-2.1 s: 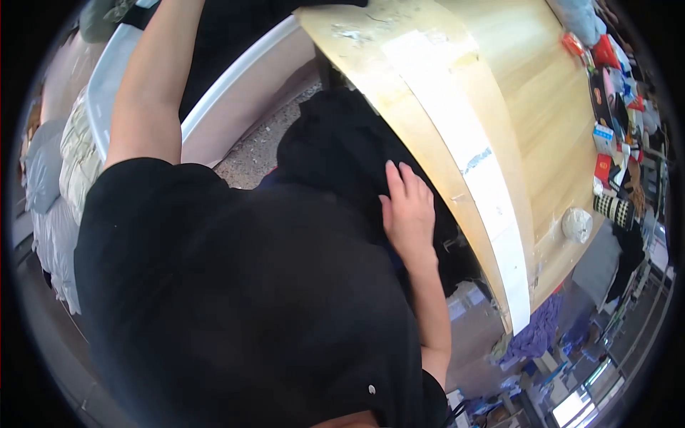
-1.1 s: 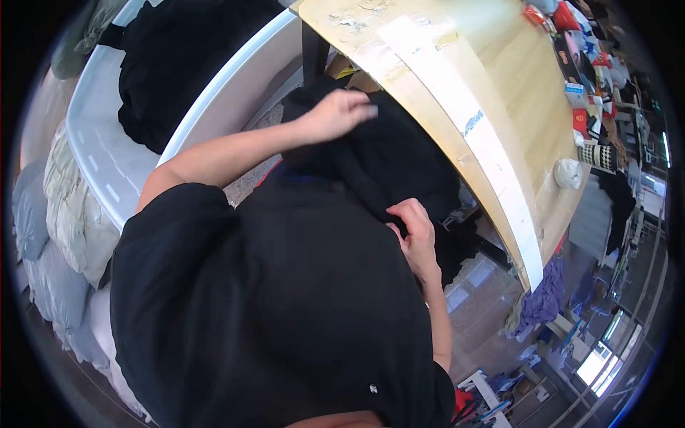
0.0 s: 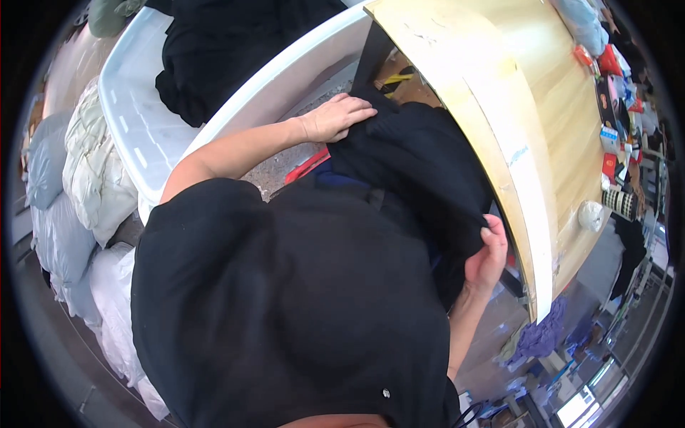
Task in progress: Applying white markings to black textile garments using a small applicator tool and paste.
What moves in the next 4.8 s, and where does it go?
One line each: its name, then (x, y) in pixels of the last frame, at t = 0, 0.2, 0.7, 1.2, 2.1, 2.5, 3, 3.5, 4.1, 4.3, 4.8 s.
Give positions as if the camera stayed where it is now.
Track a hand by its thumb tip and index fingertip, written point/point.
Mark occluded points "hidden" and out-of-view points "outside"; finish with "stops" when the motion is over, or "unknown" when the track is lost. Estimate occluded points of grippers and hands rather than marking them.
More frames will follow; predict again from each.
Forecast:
black knit garment: (417, 160) (433, 167) (457, 236) (480, 163) (465, 154) (502, 189) (485, 174) (481, 171) (472, 169) stops
thin wooden applicator tool: hidden hidden hidden hidden hidden hidden hidden (596, 220) (604, 231) (604, 242) (558, 269)
left hand: (347, 126)/(374, 117) (360, 126)/(378, 121) (475, 182)/(478, 163) (463, 28)/(465, 27) (472, 62)/(464, 61) (510, 83)/(522, 79) (518, 258)/(531, 253) (511, 260)/(528, 252) (511, 267)/(528, 255) stops
right hand: (484, 232)/(484, 218) (501, 242)/(499, 223) (496, 257)/(527, 231) (533, 312)/(537, 307) (545, 236)/(543, 241) (536, 244)/(540, 242) (535, 253)/(543, 256) (587, 229)/(595, 233) (612, 236)/(605, 232) (612, 258)/(607, 251) (554, 268)/(557, 270)

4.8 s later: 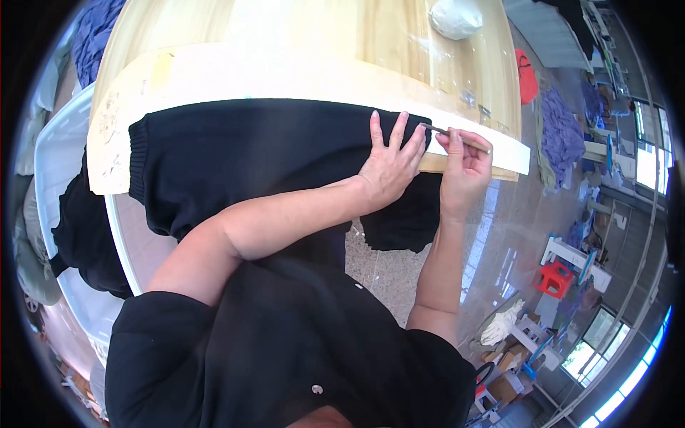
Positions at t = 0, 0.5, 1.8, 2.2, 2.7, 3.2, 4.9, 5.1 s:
black knit garment: (262, 152) (252, 155) (247, 163) (246, 159) (260, 185) (216, 185) (181, 331) (339, 64)
thin wooden applicator tool: (455, 137) (409, 123) (178, 108) (197, 59) (342, 153) (282, 142) hidden hidden
left hand: (414, 172)/(420, 141) (411, 173)/(420, 143) (429, 161)/(432, 135) (408, 165)/(415, 141) (250, 152)/(241, 119) (156, 218)/(151, 213) (205, 273)/(195, 250) (198, 286)/(194, 232)
right hand: (455, 136)/(462, 133) (406, 126)/(415, 117) (189, 108)/(186, 102) (236, 54)/(232, 39) (345, 160)/(335, 147) (294, 172)/(283, 167) unknown

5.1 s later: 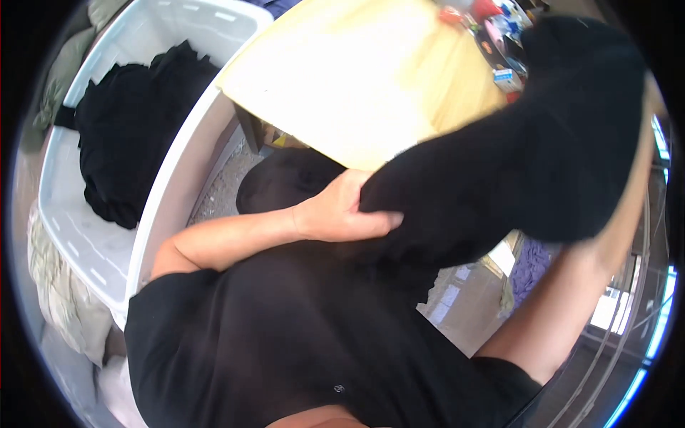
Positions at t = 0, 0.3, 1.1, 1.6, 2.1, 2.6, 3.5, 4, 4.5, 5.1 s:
black knit garment: (514, 171) (404, 160) (411, 174) (473, 147) (458, 91) (403, 104) (422, 112) (415, 104) (425, 118) (410, 124)
thin wooden applicator tool: hidden (502, 49) (468, 134) (540, 157) (551, 183) (484, 202) (472, 204) (466, 206) (485, 197) (479, 192)
left hand: (397, 225)/(415, 192) (355, 161)/(364, 151) (385, 195)/(377, 202) outside unknown

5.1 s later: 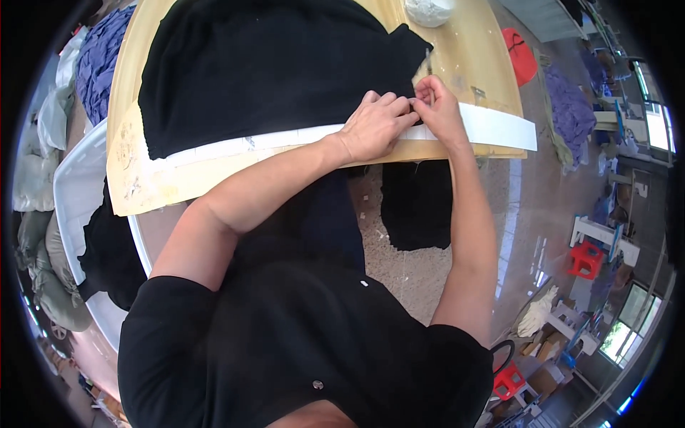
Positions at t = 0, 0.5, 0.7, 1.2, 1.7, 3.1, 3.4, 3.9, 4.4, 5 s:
black knit garment: (273, 70) (277, 71) (279, 70) (272, 72) (275, 81) (275, 83) (270, 82) (286, 61) (293, 33) (278, 51)
thin wooden applicator tool: (430, 75) (438, 81) (439, 80) (471, 2) outside (381, 111) (312, 109) (249, 109) (192, 119) hidden
left hand: (396, 131)/(413, 121) (392, 139)/(415, 130) (402, 156)/(415, 136) (408, 180)/(425, 145) (409, 172)/(428, 143) (404, 161)/(414, 133) (413, 151)/(422, 131) (439, 152)/(438, 132) (444, 157)/(446, 132) (227, 22)/(221, 1)
right hand: (413, 100)/(419, 91) (415, 104)/(423, 95) (417, 104)/(424, 94) (481, 3)/outside outside (380, 110)/(387, 107) (316, 107)/(319, 101) (245, 111)/(247, 106) (191, 122)/(192, 115) (476, 9)/outside

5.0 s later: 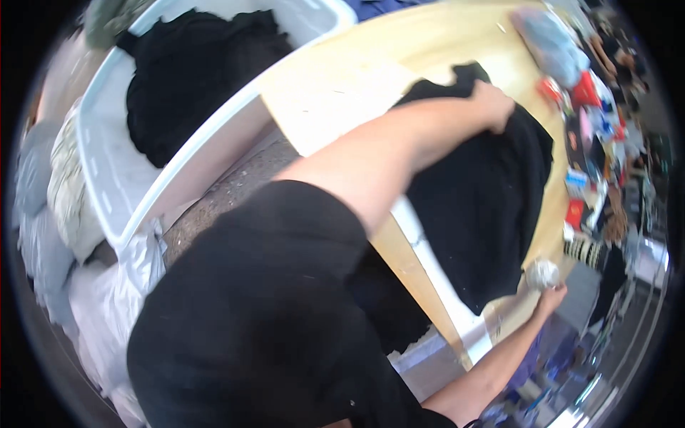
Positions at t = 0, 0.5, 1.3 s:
black knit garment: (482, 198) (205, 83) (178, 102)
left hand: (491, 132)/(505, 112) outside (329, 222)/(339, 185)
right hand: (554, 288)/(563, 282) (408, 292)/(411, 271) (330, 331)/(331, 324)

